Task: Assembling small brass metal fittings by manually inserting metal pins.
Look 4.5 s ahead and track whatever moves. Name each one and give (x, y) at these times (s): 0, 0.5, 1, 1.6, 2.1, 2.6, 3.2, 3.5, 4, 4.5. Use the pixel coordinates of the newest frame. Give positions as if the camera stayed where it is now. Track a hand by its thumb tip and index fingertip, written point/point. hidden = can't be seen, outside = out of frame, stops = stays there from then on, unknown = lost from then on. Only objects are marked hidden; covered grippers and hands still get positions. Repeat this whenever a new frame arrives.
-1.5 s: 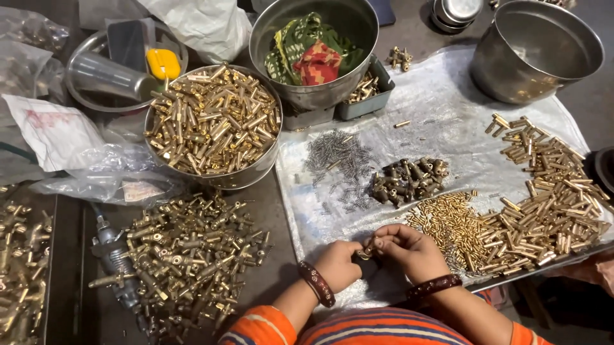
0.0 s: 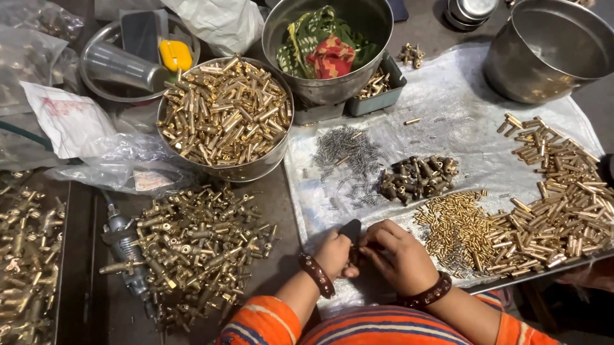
brass valve fitting: hidden (430, 183) (403, 202) (365, 244) (362, 248) (366, 248) (364, 249) (362, 248) (346, 270) (355, 255)
left hand: (349, 230)/(353, 237) (370, 240)/(360, 265) (366, 252)/(372, 233) (361, 262)/(376, 247) (362, 263)/(379, 251) (361, 265)/(380, 255) (361, 265)/(374, 254) (361, 264)/(369, 259) (365, 247)/(371, 259) (358, 232)/(365, 257)
right hand: (365, 253)/(366, 244) (420, 192)/(421, 178) (408, 221)/(408, 200) (398, 237)/(401, 226) (381, 250)/(378, 243) (513, 204)/(521, 202) (381, 238)/(374, 237) (376, 244)/(374, 241) (372, 259)/(367, 248) (411, 219)/(410, 213)

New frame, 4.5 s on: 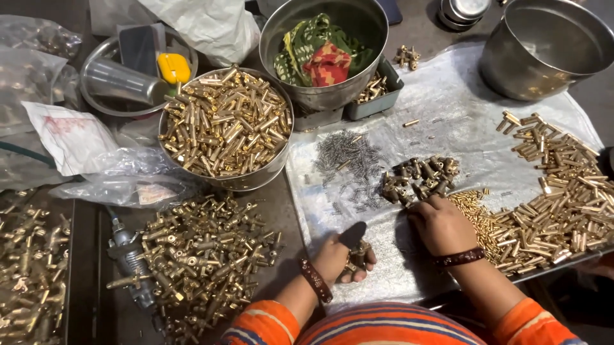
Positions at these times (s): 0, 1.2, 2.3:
left hand: (360, 233)/(368, 257) (361, 233)/(372, 252) (373, 255)/(382, 231)
right hand: (412, 217)/(412, 212) (377, 240)/(380, 232) (395, 235)/(394, 225)

